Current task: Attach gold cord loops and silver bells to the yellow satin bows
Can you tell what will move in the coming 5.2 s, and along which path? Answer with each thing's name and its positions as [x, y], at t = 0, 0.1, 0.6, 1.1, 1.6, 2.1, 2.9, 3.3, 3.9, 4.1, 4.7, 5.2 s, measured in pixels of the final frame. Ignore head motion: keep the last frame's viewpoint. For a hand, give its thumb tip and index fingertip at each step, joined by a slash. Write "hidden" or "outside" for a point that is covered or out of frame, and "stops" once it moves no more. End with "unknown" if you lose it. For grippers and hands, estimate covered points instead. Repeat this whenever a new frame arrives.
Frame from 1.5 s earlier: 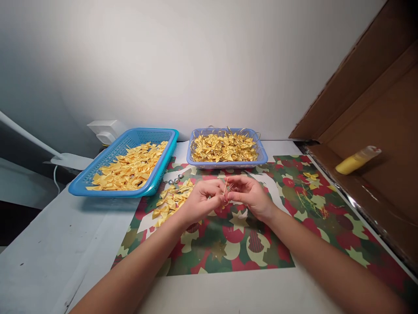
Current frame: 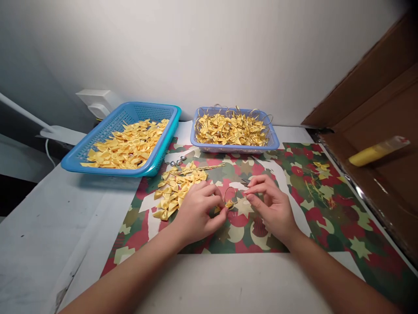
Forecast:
needle with yellow thread: [242, 190] [243, 191] [255, 185] [257, 183] [256, 174] [247, 173] [240, 175] [239, 175] [231, 161] [223, 166] [218, 163] [231, 154]
left hand: [226, 206]/[223, 214] [223, 204]/[219, 213] [219, 196]/[215, 207] [224, 189]/[224, 197] [238, 183]/[240, 180] [247, 171]/[242, 188] [244, 167]/[245, 180] [246, 168]/[244, 184] [236, 154]/[240, 162] [232, 152]/[237, 158] [221, 143]/[225, 149] [236, 150]/[242, 158]
right hand: [247, 193]/[245, 196] [250, 191]/[249, 193] [265, 181]/[261, 183] [268, 178]/[264, 182] [263, 171]/[260, 175] [250, 170]/[246, 169] [230, 193]/[232, 184] [228, 189]/[227, 194] [228, 195]/[228, 200] [227, 198]/[228, 204] [229, 205]/[229, 209] [228, 197]/[227, 200]

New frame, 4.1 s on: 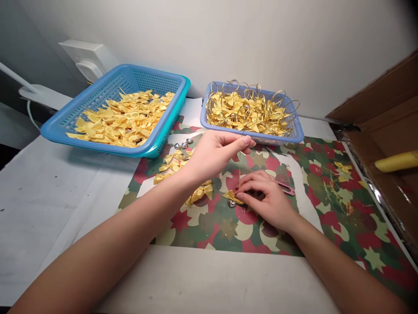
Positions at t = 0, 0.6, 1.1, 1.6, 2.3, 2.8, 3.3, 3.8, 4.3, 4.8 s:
needle with yellow thread: [240, 155] [232, 152] [255, 141] [277, 144] [268, 142] [263, 143] [262, 144] [259, 143] [259, 144] [256, 134]
left hand: [255, 139]/[258, 148] [241, 127]/[244, 136] [264, 137]/[269, 149] [286, 143]/[293, 158] [277, 139]/[287, 154] [271, 139]/[277, 150] [270, 138]/[276, 150] [264, 133]/[271, 146] [266, 135]/[271, 147] [262, 125]/[271, 137]
right hand: [237, 192]/[237, 198] [237, 199]/[238, 203] [239, 191]/[237, 194] [238, 196]/[237, 202] [240, 188]/[239, 196] [242, 191]/[238, 197] [244, 195]/[237, 198] [244, 199]/[241, 203] [245, 199]/[241, 204] [240, 193]/[235, 197]

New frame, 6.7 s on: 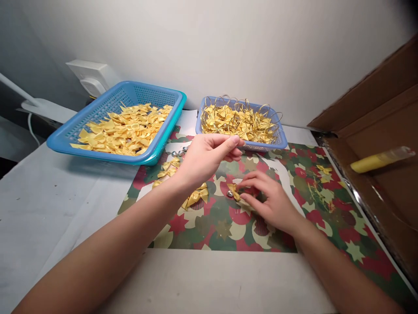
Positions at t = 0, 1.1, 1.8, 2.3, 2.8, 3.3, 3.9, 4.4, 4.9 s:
yellow satin bow with gold loop and silver bell: [234, 192] [240, 190] [240, 190] [240, 190] [240, 190] [240, 190] [239, 190] [233, 190] [242, 198]
pink thread snips: hidden [262, 191] [268, 186] [260, 190] [259, 191] [272, 180] stops
needle with yellow thread: [235, 144] [238, 138] [242, 141] [245, 140] [245, 141] [266, 217] [244, 231] stops
left hand: [245, 136]/[246, 146] [244, 129]/[245, 139] [251, 136]/[250, 150] [254, 136]/[253, 148] [255, 136]/[255, 149] [261, 225]/[248, 245] [238, 194]/[221, 205] [236, 195]/[234, 194] [234, 208]/[241, 209]
right hand: [242, 193]/[237, 190] [265, 189]/[264, 197] [272, 185]/[270, 192] [264, 189]/[265, 197] [259, 188]/[263, 198] [272, 181]/[270, 183] [246, 195]/[243, 199] [257, 194]/[247, 191] [241, 208]/[240, 209]

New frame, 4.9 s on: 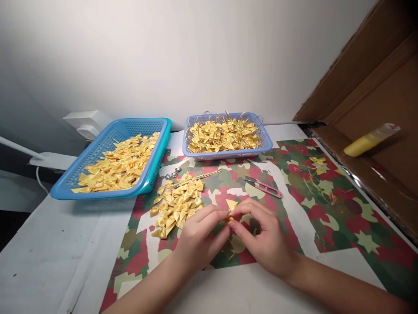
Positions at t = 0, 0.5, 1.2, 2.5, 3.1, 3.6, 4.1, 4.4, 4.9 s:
yellow satin bow with gold loop and silver bell: [231, 211] [230, 229] [234, 218] [234, 216] [233, 220] [233, 226] [231, 224] stops
left hand: [228, 222]/[233, 222] [234, 231]/[231, 228] [226, 222]/[229, 224] [232, 223]/[227, 233] [229, 223]/[224, 239] [232, 221]/[228, 244] [225, 218]/[218, 238] [226, 216]/[221, 236] [225, 216]/[221, 231]
right hand: [234, 220]/[232, 222] [240, 226]/[233, 235] [240, 216]/[248, 230] [243, 214]/[246, 228] [240, 219]/[246, 233] [243, 228]/[251, 238] [240, 219]/[251, 234] [239, 216]/[253, 233] [249, 207]/[243, 206]

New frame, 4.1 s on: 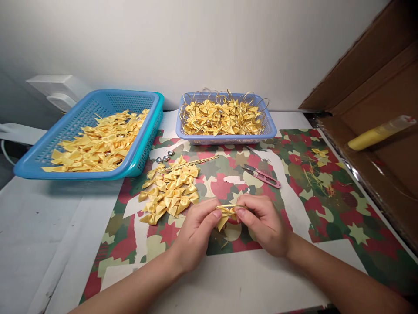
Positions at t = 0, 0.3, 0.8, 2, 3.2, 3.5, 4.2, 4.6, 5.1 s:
yellow satin bow with gold loop and silver bell: [227, 215] [227, 214] [227, 213] [228, 219] [229, 216] [225, 208] [223, 164] hidden hidden
pink thread snips: [262, 176] [262, 176] [262, 176] [254, 207] [257, 196] [253, 173] [257, 175] stops
left hand: [220, 207]/[211, 227] [221, 205]/[214, 225] [220, 205]/[215, 220] [217, 214]/[216, 216] [214, 211]/[216, 214] [216, 202]/[218, 197] [220, 166]/[215, 163] [239, 102]/[238, 97] [202, 196]/[203, 201]
right hand: [236, 209]/[247, 224] [236, 206]/[249, 223] [247, 197]/[241, 195] [250, 214]/[252, 209] [256, 198]/[258, 196] [250, 176]/[257, 177] [241, 192]/[239, 192] [244, 190]/[242, 194] [235, 208]/[240, 211]

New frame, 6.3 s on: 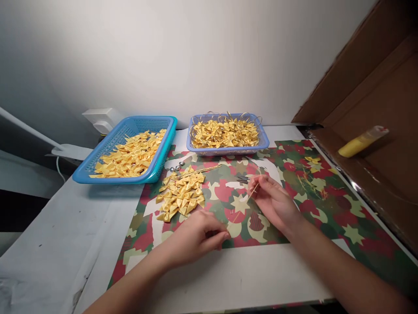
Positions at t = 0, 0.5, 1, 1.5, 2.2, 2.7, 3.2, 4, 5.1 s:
needle with yellow thread: [251, 194] [242, 195] [243, 184] [240, 197] [235, 198] [234, 197] [235, 202] stops
left hand: [227, 234]/[224, 255] [203, 242]/[199, 246] [240, 179]/[233, 200] [245, 199]/[244, 211] [236, 195]/[234, 204] [230, 194]/[228, 204] [235, 202]/[228, 211] [232, 199]/[227, 205] [233, 201]/[228, 206]
right hand: [258, 176]/[254, 184] [252, 179]/[249, 185] [248, 184]/[247, 190] [244, 195]/[241, 199] [239, 199]/[238, 199] [239, 200]/[239, 205] [239, 197]/[239, 204] [240, 201]/[242, 202] [243, 197]/[241, 203]

